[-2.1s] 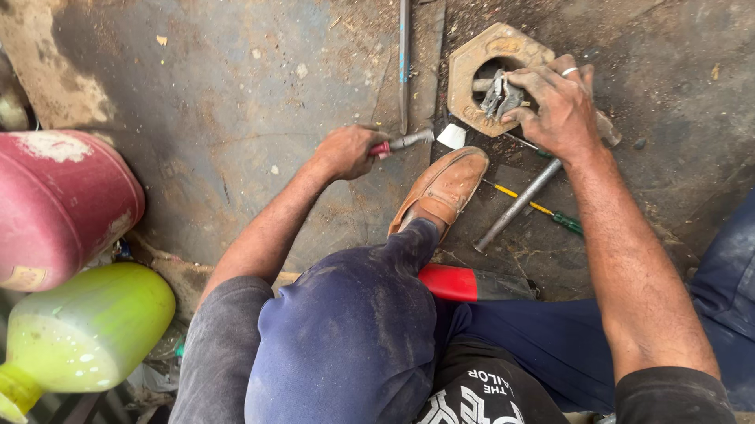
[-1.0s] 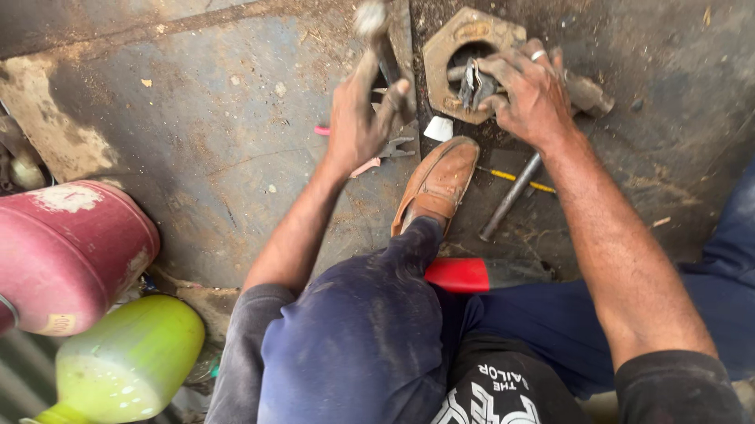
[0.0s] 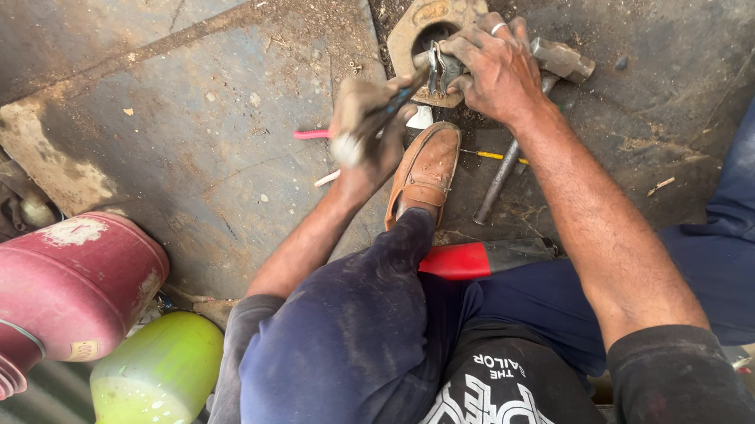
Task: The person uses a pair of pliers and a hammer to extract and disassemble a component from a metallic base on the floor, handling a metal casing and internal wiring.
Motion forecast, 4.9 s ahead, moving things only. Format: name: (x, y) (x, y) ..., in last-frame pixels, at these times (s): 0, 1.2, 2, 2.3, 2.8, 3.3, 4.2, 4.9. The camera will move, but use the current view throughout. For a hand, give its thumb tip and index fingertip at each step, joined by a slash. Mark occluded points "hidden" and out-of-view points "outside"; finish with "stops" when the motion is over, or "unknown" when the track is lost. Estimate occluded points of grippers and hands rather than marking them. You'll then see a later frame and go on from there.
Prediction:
blue steel chisel: (382, 115) (416, 117) (428, 76) (438, 79) (472, 89) (465, 77) (466, 87) (483, 93)
steel-handled hammer: (516, 148) (516, 148) (516, 148) (516, 148) (562, 134) (537, 177) outside outside
left hand: (415, 105)/(394, 101) (436, 106)/(414, 105) (457, 63)/(475, 46) (481, 60)/(460, 72) (500, 81)/(483, 75) (507, 73)/(486, 68) (485, 87)/(470, 88) (492, 103)/(491, 93)
right hand: (454, 88)/(444, 50) (453, 86)/(446, 52) (463, 92)/(478, 54) (517, 128)/(554, 121) (532, 160)/(539, 151) (545, 222)/(574, 229) (649, 379)/(681, 353) (673, 338)/(725, 330)

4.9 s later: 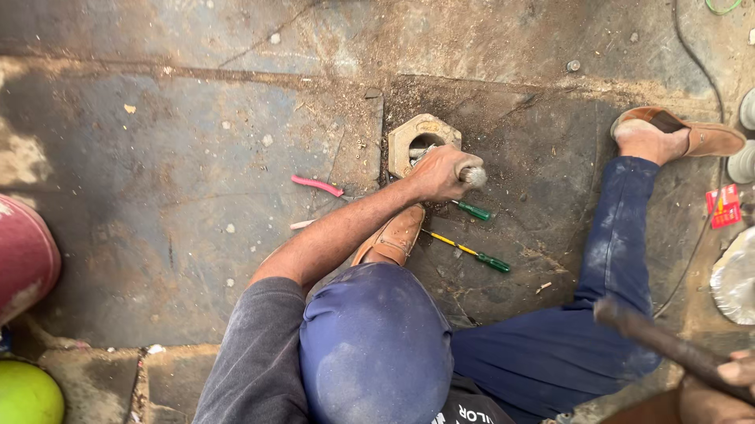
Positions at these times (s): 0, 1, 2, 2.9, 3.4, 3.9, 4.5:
blue steel chisel: (470, 174) (405, 115) (459, 164) (459, 162) (366, 163) (351, 170) (359, 170)
steel-handled hammer: (696, 359) (530, 257) (616, 289) (499, 220) (496, 239) (469, 235) (458, 218)
round metal electrical component: hidden (447, 147) (447, 147) (447, 147) (447, 147) (447, 147) (456, 132)
left hand: (474, 182)/(475, 175) (438, 107)/(422, 126) (479, 149)/(462, 156) (478, 163)/(463, 162) (363, 145)/(362, 162) (332, 146)/(324, 150) (342, 153)/(328, 170)
right hand: (592, 295)/(613, 290) (505, 289)/(513, 288) (558, 291)/(569, 291) (496, 252)/(510, 252) (477, 248)/(482, 255) (441, 253)/(453, 265) (417, 195)/(445, 161)

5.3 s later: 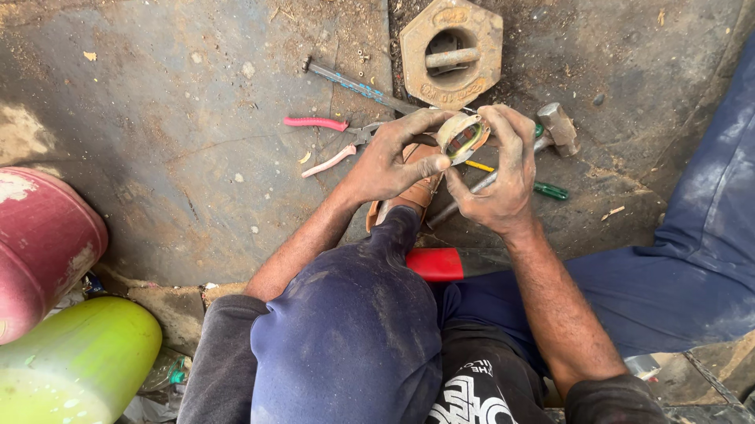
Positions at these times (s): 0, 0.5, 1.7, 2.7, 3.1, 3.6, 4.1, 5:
pink-handled pliers: (354, 137) (354, 137) (354, 137) (354, 137) (354, 137) (354, 137) (421, 115) (521, 175)
round metal electrical component: (462, 137) (461, 141) (456, 146) (451, 145) (411, 136) (346, 124) (336, 98) (389, 92)
left hand: (450, 168)/(457, 111) (430, 140)/(459, 130) (439, 136)/(460, 137) (446, 144)/(455, 139) (413, 137)/(418, 135) (325, 122)/(338, 116) (314, 96)/(339, 86) (371, 95)/(387, 84)
right hand: (443, 168)/(488, 110) (434, 174)/(487, 116) (479, 137)/(471, 149) (477, 139)/(461, 155) (471, 137)/(474, 135) (381, 135)/(373, 115) (417, 146)/(429, 116) (471, 202)/(470, 174)

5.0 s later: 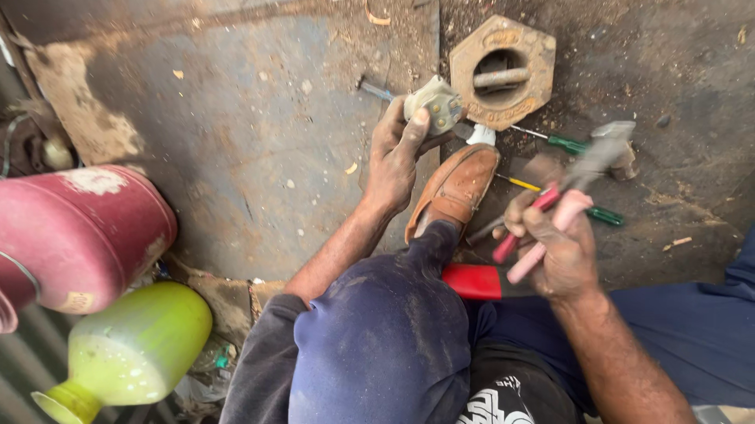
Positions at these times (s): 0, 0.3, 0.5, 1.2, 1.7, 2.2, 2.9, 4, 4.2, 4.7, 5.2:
pink-handled pliers: (569, 192) (609, 249) (552, 172) (561, 141) (530, 134) (505, 150) (494, 167) (499, 169) (500, 170) (500, 177) (492, 195)
round metal electrical component: (435, 107) (453, 112) (452, 131) (464, 86) (466, 88) (465, 96) (465, 105) (475, 113) (477, 113) (475, 114) (476, 145)
left hand: (418, 110)/(434, 100) (446, 118)/(454, 110) (449, 121)/(458, 109) (454, 87)/(448, 84) (459, 88)/(446, 88) (464, 105)/(455, 94) (467, 118)/(458, 95) (473, 122)/(460, 106) (475, 122)/(462, 109) (465, 139)/(459, 118) (491, 134)/(485, 127)
right hand: (513, 217)/(514, 189) (542, 187)/(572, 177) (535, 175)/(562, 169) (522, 165)/(561, 135) (509, 144)/(540, 115) (500, 191)/(492, 168) (495, 199)/(477, 183) (507, 201)/(480, 183) (505, 200)/(481, 185) (505, 207)/(491, 213) (488, 222)/(479, 204)

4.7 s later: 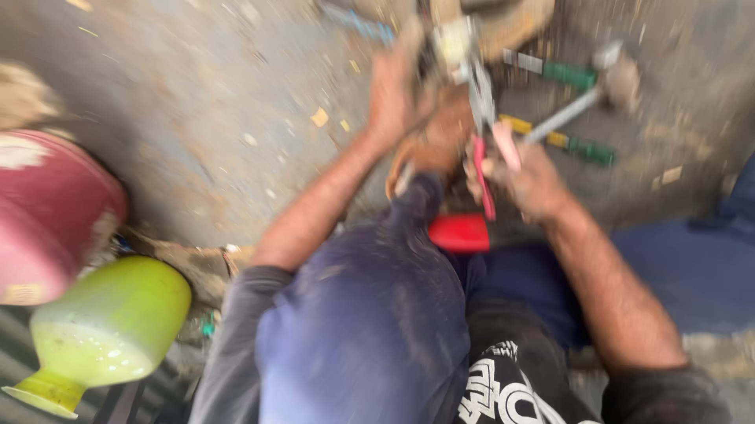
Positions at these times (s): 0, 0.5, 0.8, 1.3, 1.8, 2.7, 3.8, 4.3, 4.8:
pink-handled pliers: (486, 124) (475, 142) (480, 83) (528, 75) (582, 47) outside (531, 48) (575, 70) (541, 64)
round metal electrical component: (454, 42) (456, 85) (487, 23) outside outside outside outside outside outside
left hand: (442, 77)/(434, 49) (476, 70)/(467, 60) (540, 51)/(492, 22) (671, 28)/outside outside outside outside outside outside
right hand: (492, 160)/(475, 167) (471, 174)/(461, 153) (474, 128)/(467, 104) (500, 119)/(495, 96) (548, 107)/(547, 100) (606, 19)/outside (519, 105)/(498, 76) (572, 149)/(514, 90) (517, 116)/(500, 106)

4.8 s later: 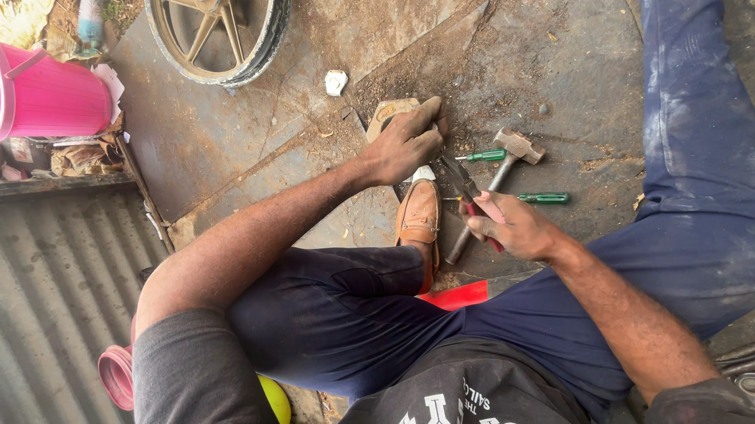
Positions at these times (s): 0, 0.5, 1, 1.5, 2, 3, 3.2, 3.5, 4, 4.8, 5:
pink-handled pliers: (471, 194) (478, 181) (468, 197) (467, 190) (458, 209) (465, 208) (465, 200) (467, 184) (464, 214) (463, 220) (463, 220)
round metal electrical component: (434, 139) (431, 137) (444, 139) (433, 129) hidden hidden hidden (412, 163) (415, 164) (428, 158) (429, 158)
left hand: (434, 137)/(436, 135) (449, 141)/(441, 136) (449, 154)/(458, 118) (456, 132)/(435, 120) (450, 143)/(437, 136) (442, 156)/(433, 147) (435, 145)/(429, 150) (416, 157)/(415, 158) (423, 141)/(430, 148) (427, 164)/(434, 167) (431, 164)/(436, 166)
right hand: (467, 223)/(463, 222) (487, 195)/(491, 173) (467, 226)/(459, 223) (477, 200)/(478, 184) (458, 237)/(455, 236) (463, 237)/(458, 235) (467, 228)/(463, 226) (472, 200)/(487, 180) (469, 240)/(461, 229) (476, 250)/(444, 231) (478, 252)/(456, 256)

